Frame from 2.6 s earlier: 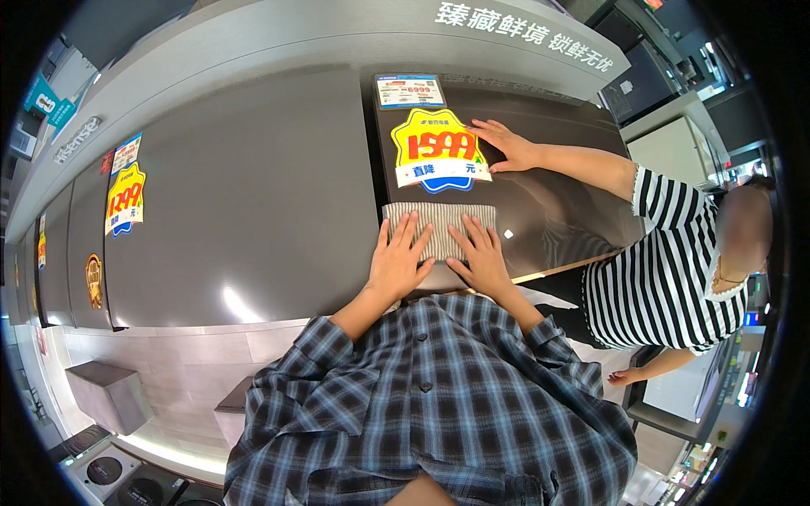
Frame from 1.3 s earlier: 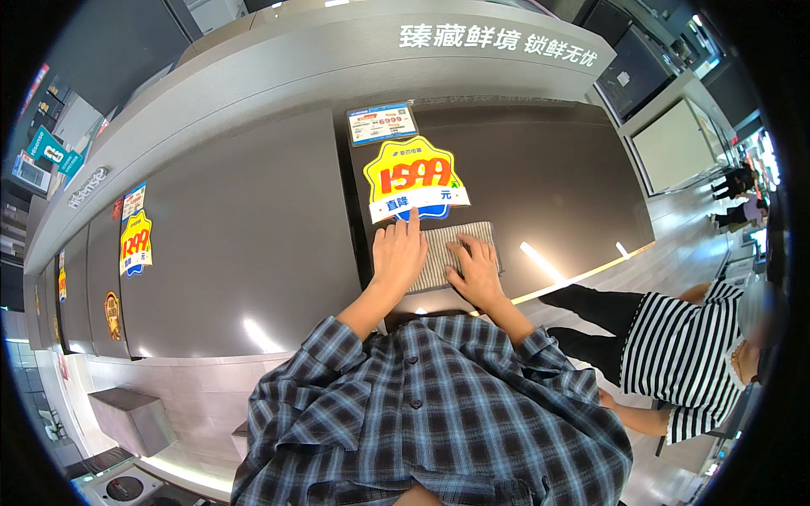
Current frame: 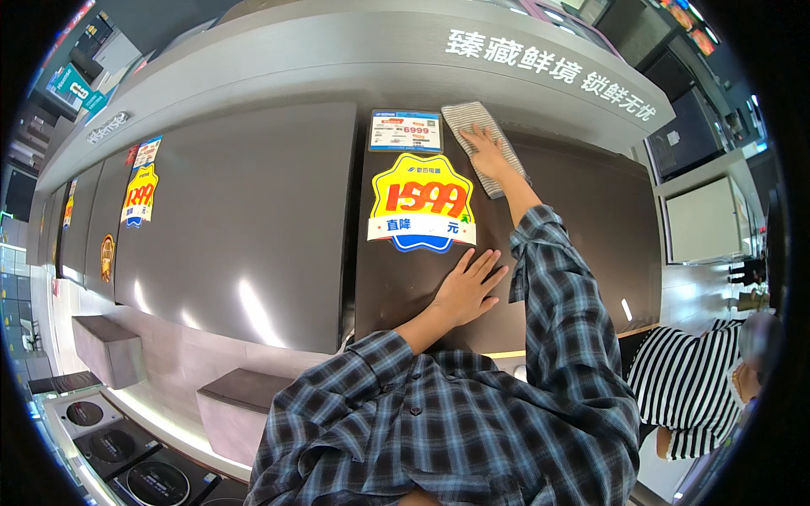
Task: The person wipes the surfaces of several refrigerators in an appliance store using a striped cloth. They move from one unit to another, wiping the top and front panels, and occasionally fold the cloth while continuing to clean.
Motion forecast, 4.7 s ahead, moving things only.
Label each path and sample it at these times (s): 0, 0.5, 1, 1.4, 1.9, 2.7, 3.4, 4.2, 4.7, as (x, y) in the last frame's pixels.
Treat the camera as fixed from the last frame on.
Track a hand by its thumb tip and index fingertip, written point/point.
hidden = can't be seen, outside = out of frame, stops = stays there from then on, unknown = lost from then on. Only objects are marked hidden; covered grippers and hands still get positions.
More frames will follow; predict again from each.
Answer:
striped beige cloth: (485, 148) (413, 128) (386, 138) (374, 165) (364, 280) (411, 326) (315, 331) (298, 320) (301, 233)
left hand: (498, 300)/(503, 268) (396, 186)/(392, 152) (346, 189)/(344, 169) (350, 233)/(349, 223) (341, 283)/(343, 269) (410, 351)/(419, 323) (300, 344)/(297, 325) (283, 353)/(285, 322) (288, 264)/(289, 233)
right hand: (476, 157)/(459, 132) (409, 142)/(386, 141) (363, 168)/(357, 174) (358, 227)/(364, 222) (358, 336)/(362, 326) (430, 350)/(442, 352) (339, 336)/(339, 332) (294, 349)/(309, 317) (300, 260)/(313, 224)

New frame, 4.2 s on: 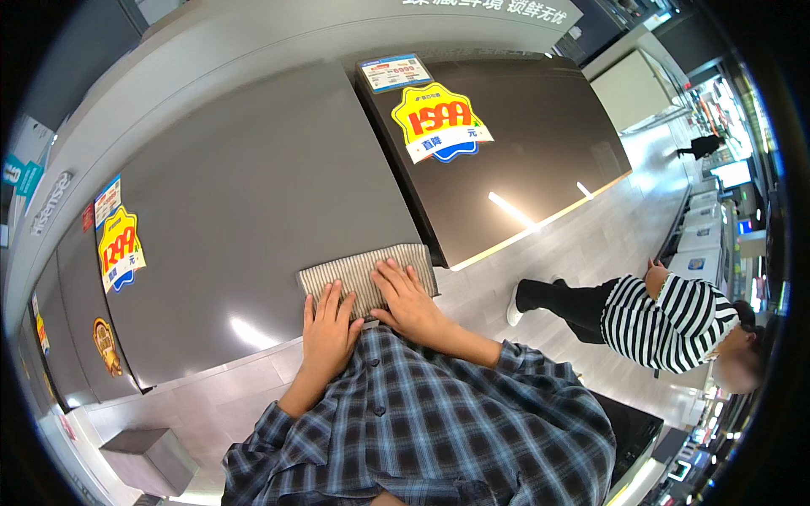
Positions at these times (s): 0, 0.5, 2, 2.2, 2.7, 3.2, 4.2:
striped beige cloth: (364, 282) (331, 198) (262, 122) (263, 129) (272, 170) (309, 224) (279, 281)
left hand: (362, 322)/(351, 291) (328, 233)/(318, 202) (247, 141)/(243, 125) unknown
right hand: (374, 312)/(376, 274) (340, 224)/(340, 184) unknown

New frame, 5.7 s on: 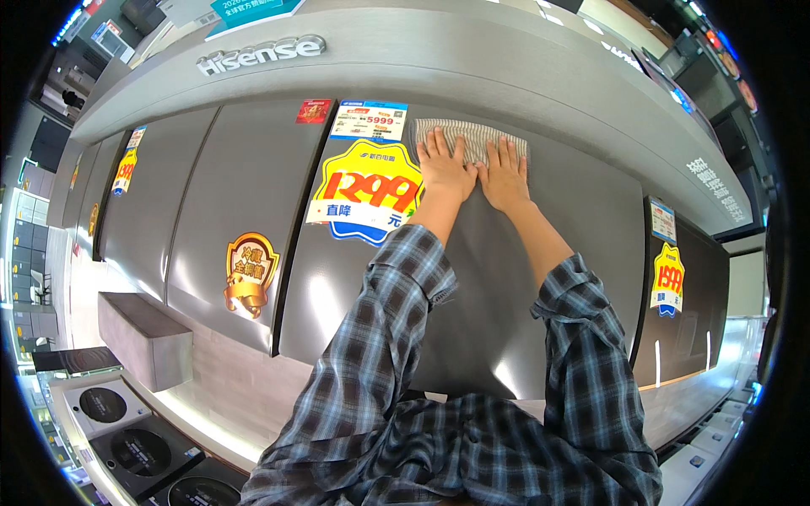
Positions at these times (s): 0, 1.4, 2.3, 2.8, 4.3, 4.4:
striped beige cloth: (472, 143) (496, 238) (352, 264) (331, 319) (568, 376) (572, 376)
left hand: (471, 163)/(457, 134) (484, 270)/(483, 233) (335, 289)/(335, 255) (319, 346)/(314, 315) (547, 403)/(538, 378) (552, 405)/(545, 379)
right hand: (478, 165)/(491, 143) (498, 269)/(521, 238) (354, 301)/(374, 259) (335, 360)/(327, 327) (572, 384)/(572, 386) (576, 384)/(576, 386)

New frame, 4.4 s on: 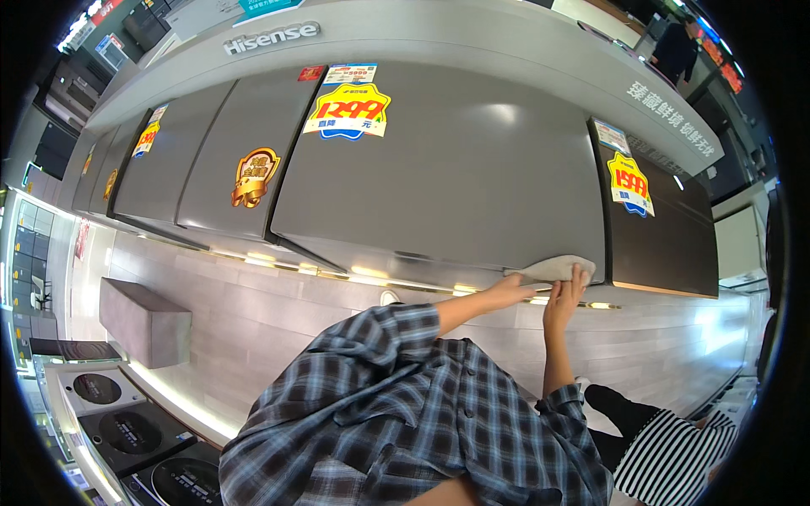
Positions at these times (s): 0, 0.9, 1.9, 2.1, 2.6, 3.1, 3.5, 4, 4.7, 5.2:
striped beige cloth: (552, 269) (463, 270) (257, 221) (256, 213) (257, 181) (268, 140) (279, 111) (296, 81) (267, 83) (256, 99)
left hand: (536, 294)/(526, 279) (439, 271)/(442, 268) (239, 224)/(242, 215) (253, 224)/(242, 207) (256, 194)/(245, 173) (267, 156)/(257, 135) (267, 134)/(263, 121) (281, 104)/(278, 93) (252, 109)/(253, 96) (243, 128)/(242, 112)
right hand: (560, 281)/(560, 284) (466, 271)/(486, 262) (270, 249)/(274, 230) (263, 238)/(270, 214) (260, 200)/(268, 175) (269, 156)/(281, 135) (288, 126)/(296, 116) (301, 97)/(315, 86) (273, 99)/(290, 88) (265, 119)/(281, 106)

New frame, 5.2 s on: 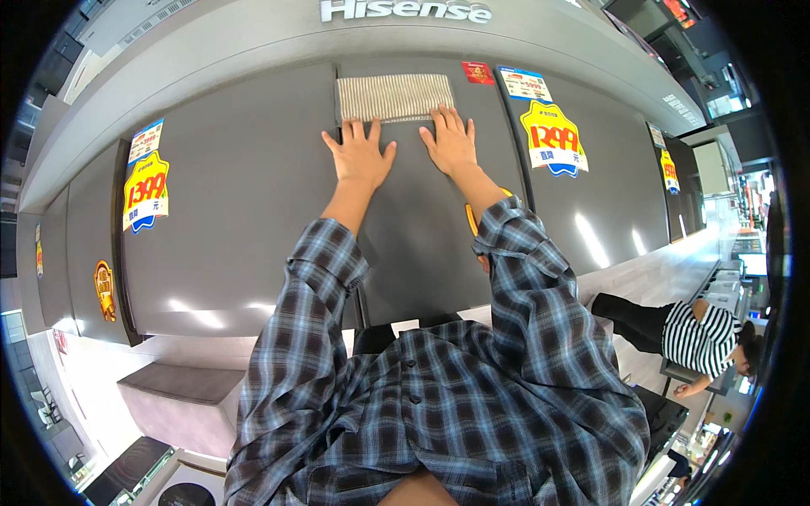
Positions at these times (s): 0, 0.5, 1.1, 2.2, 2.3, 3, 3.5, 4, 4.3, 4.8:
striped beige cloth: (395, 97) (402, 143) (410, 212) (418, 265) (411, 267) (321, 275) (312, 218) (309, 170) (319, 136) (312, 103)
left hand: (392, 144)/(373, 118) (392, 193)/(378, 164) (397, 263)/(386, 237) (388, 291)/(370, 254) (384, 293)/(364, 253) (301, 295)/(266, 258) (292, 242)/(261, 204) (289, 190)/(264, 154) unknown
right hand: (423, 130)/(435, 110) (433, 175)/(444, 154) (443, 242)/(451, 220) (445, 283)/(453, 247) (442, 283)/(449, 248) (341, 281)/(352, 240) (338, 219)/(353, 181) (341, 170)/(360, 140) (343, 139)/(360, 113) (342, 105)/(359, 83)

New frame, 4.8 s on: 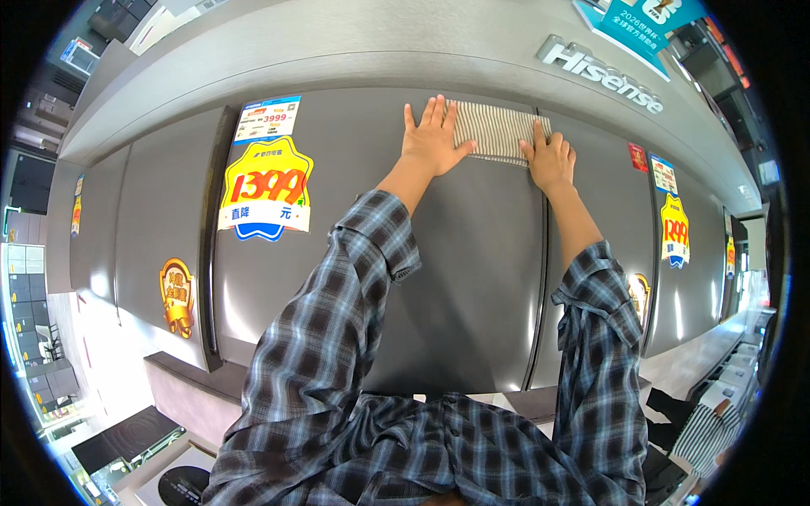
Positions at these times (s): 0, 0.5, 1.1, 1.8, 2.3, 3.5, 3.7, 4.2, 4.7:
striped beige cloth: (494, 132) (453, 113) (411, 129) (398, 218) (389, 261) (425, 266) (430, 275) (391, 279) (391, 279)
left hand: (475, 144)/(450, 103) (430, 124)/(409, 87) (384, 150)/(364, 111) (365, 282)/(342, 234) (367, 341)/(341, 301) (245, 332)/(228, 322) (239, 314)/(219, 308) (226, 284)/(215, 293) (222, 285)/(209, 296)
right hand: (522, 143)/(538, 123) (481, 120)/(503, 101) unknown

